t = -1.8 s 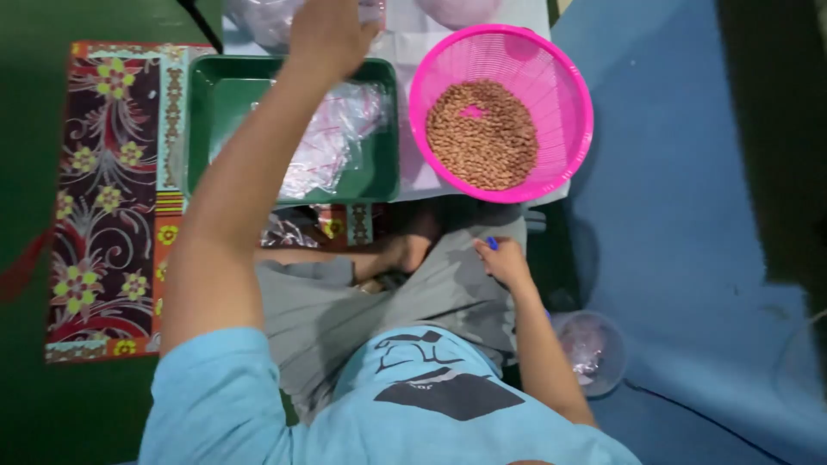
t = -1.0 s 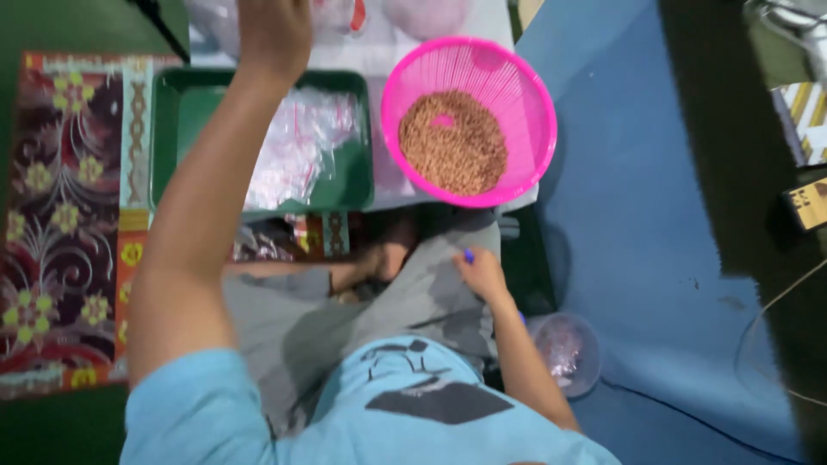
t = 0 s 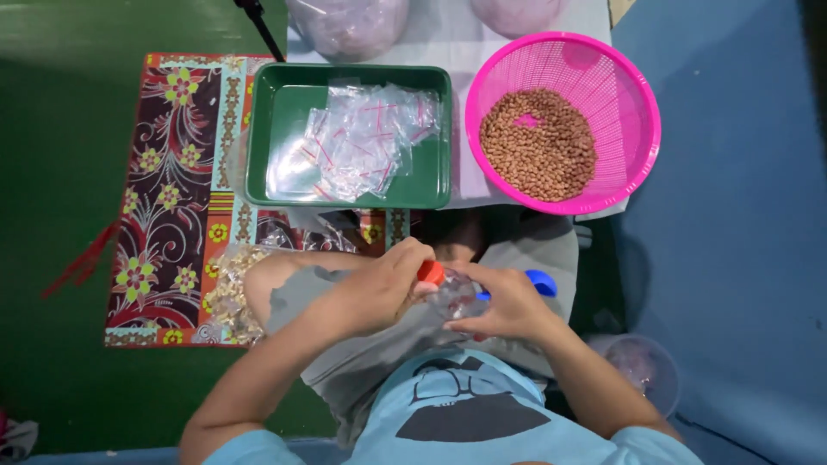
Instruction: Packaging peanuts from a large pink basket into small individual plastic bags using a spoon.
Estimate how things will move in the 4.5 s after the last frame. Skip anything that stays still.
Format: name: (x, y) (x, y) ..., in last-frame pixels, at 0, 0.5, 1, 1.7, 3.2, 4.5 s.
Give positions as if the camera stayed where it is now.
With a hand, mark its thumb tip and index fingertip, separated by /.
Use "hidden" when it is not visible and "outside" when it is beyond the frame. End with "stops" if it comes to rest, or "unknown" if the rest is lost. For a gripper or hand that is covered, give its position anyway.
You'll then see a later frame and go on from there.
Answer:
clear water bottle with red label: (455, 292) (444, 273) (439, 273) (512, 257) (628, 148) (433, 289)
red bottle cap: (432, 273) (411, 260) (389, 267) hidden hidden (379, 279)
blue plastic spoon: (517, 288) (538, 272) (545, 263) (588, 210) hidden (502, 284)
left hand: (433, 287)/(433, 259) (422, 252)/(415, 277) (385, 245)/(390, 268) (413, 269)/(414, 275) (414, 267)/(405, 278) (381, 290)/(377, 255)
right hand: (449, 330)/(448, 267) (460, 291)/(456, 251) (412, 308)/(419, 231) (508, 293)/(508, 334) unknown

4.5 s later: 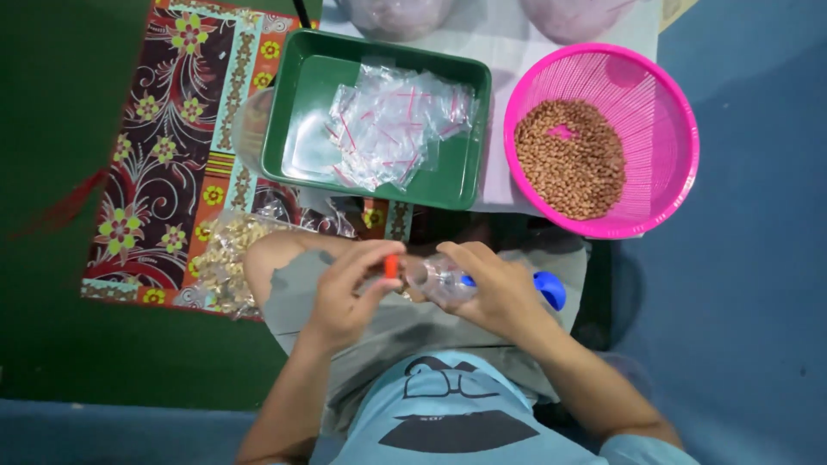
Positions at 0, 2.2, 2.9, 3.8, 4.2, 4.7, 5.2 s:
clear water bottle with red label: (443, 279) (469, 25) (461, 15) stops
red bottle cap: (392, 266) hidden outside stops
blue plastic spoon: (523, 285) (566, 323) (572, 329) (464, 303) (467, 280) (456, 280) (484, 294)
small clear zip bag: hidden hidden (372, 155) (411, 269) (424, 269) (416, 281) (425, 282)
left hand: (399, 282)/(397, 244) (505, 4)/outside (375, 153)/(377, 157) (400, 273)/(398, 272) (405, 283)/(403, 275) (416, 291)/(413, 289) (419, 286)/(419, 273)
right hand: (440, 297)/(443, 246) (543, 281)/(556, 270) (546, 283)/(557, 280) (424, 274)/(429, 263) (434, 271)/(451, 255) (412, 290)/(418, 279) (431, 284)/(434, 278)

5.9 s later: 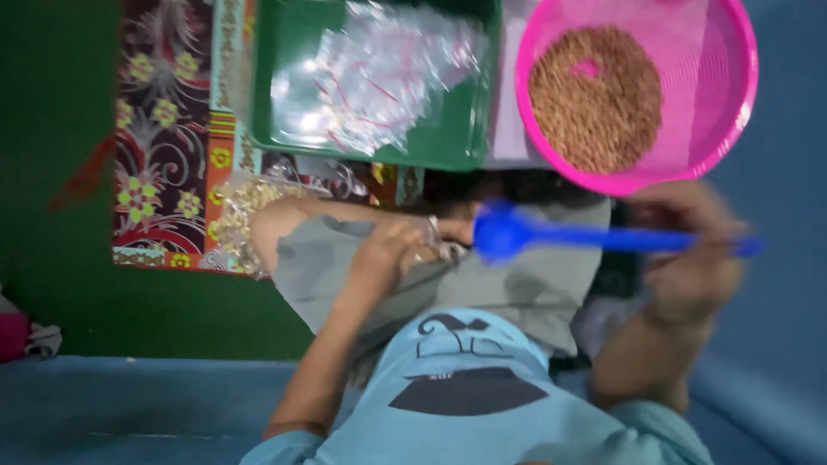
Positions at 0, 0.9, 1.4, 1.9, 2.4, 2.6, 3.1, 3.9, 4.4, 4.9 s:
blue plastic spoon: (607, 239) (606, 140) (600, 142) (468, 149) (588, 238) (516, 237) (491, 244) (639, 175) (603, 61) outside
small clear zip bag: (424, 242) (435, 245) (408, 141) (419, 116) (402, 156) (459, 232) (442, 242) hidden hidden hidden
left hand: (415, 250)/(418, 233) (418, 251)/(426, 241) (398, 156)/(403, 143) (417, 127)/(400, 112) (423, 174)/(419, 164) (444, 235)/(441, 231) (439, 244)/(442, 232) (428, 234)/(424, 215) (415, 246)/(409, 239) (453, 239)/(436, 211)
right hand: (740, 229)/(646, 202) (631, 161)/(623, 148) (658, 179)/(641, 156) (494, 204)/(491, 183) (688, 301)/(627, 264) (482, 234)/(482, 215) (450, 244)/(452, 238) outside/(774, 193) (519, 19)/outside outside/(512, 382)

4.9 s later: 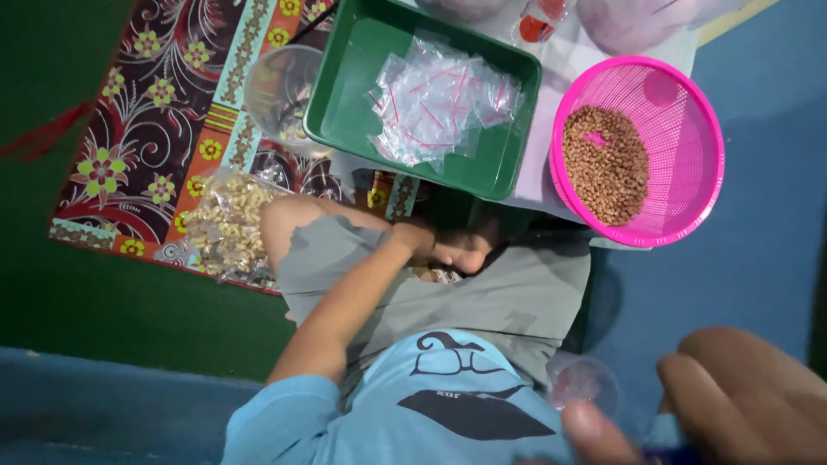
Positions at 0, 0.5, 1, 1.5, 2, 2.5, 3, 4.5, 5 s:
blue plastic spoon: (665, 437) (715, 405) (741, 389) (661, 337) (699, 310) (695, 308) (696, 315) (541, 300) (535, 313)
small clear zip bag: hidden hidden hidden hidden hidden hidden hidden (434, 91) (417, 109)
left hand: (457, 266)/(437, 242) (437, 237)/(425, 231) (460, 240)/(434, 241) (462, 255)/(435, 245) (460, 251)/(430, 244) (447, 251)/(445, 242) (435, 263)/(431, 252) (436, 96)/(433, 95) (423, 97)/(403, 98)
right hand: (587, 413)/(596, 332) outside/(573, 416) (680, 257)/(684, 244) (623, 260)/(635, 231) (642, 247)/(647, 239) (637, 243)/(637, 229) (637, 246)/(641, 234) (511, 260)/(522, 246) (482, 270)/(490, 262)

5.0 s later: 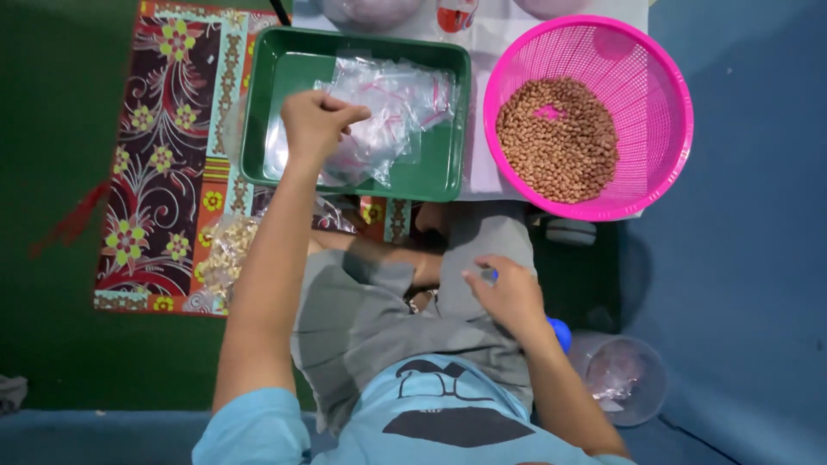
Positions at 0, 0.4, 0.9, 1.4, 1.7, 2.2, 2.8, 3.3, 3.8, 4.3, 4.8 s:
blue plastic spoon: (532, 313) (463, 273) (445, 278) (465, 275) (468, 294) (630, 171) (556, 163) (561, 168) (537, 173) (449, 183) (493, 280)
small clear zip bag: (366, 125) (376, 194) (393, 264) (396, 256) (390, 273) (341, 229) (351, 239) (349, 237) (390, 180) (394, 167) (412, 276)
left hand: (367, 113)/(349, 117) (387, 210)/(374, 204) (409, 285)/(394, 282) (396, 273)/(394, 271) (382, 278)/(376, 278) (337, 260)/(339, 246) (343, 252)/(342, 243) (346, 250)/(343, 240) (389, 182)/(377, 162) (398, 171)/(380, 154) (414, 283)/(397, 282)
right hand: (468, 276)/(479, 265) (411, 272)/(417, 255) (401, 269)/(403, 266) (409, 262)/(416, 262) (435, 272)/(434, 251) (633, 181)/(633, 158) (587, 183)/(577, 170) (602, 187)/(586, 173) (606, 199)/(586, 187) (485, 242)/(487, 220) (480, 282)/(468, 259)

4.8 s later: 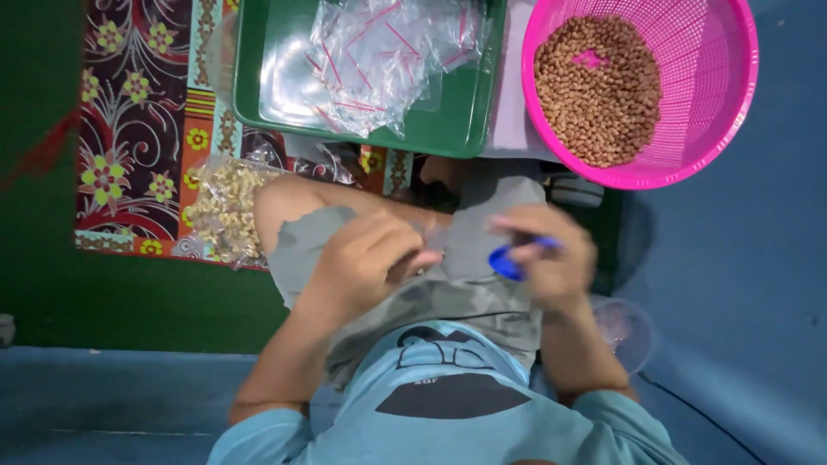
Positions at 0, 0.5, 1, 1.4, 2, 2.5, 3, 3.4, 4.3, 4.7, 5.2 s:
blue plastic spoon: (523, 253) (499, 261) (496, 245) (470, 253) (469, 236) outside (546, 254) (549, 240) (544, 235) (530, 258) (486, 242)
small clear zip bag: (434, 245) (444, 253) (434, 255) (420, 253) (421, 257) hidden hidden hidden hidden hidden hidden
small clear zip bag: hidden hidden hidden hidden hidden hidden hidden hidden (346, 82) (420, 219) (417, 230)
left hand: (437, 254)/(417, 250) (437, 247)/(443, 235) (425, 250)/(422, 253) (418, 250)/(411, 245) (416, 250)/(405, 238) (423, 242)/(416, 236) (413, 234)/(412, 231) (378, 103)/(363, 64) (356, 87)/(352, 87) (396, 211)/(396, 209) (427, 243)/(420, 218)
right hand: (510, 256)/(495, 227) (445, 255)/(444, 249) (436, 253)/(436, 252) (426, 250)/(428, 245) (429, 244)/(432, 240) outside (458, 247)/(468, 222) (491, 197)/(505, 208) (494, 198)/(505, 206) (453, 240)/(473, 206) (417, 236)/(427, 230)

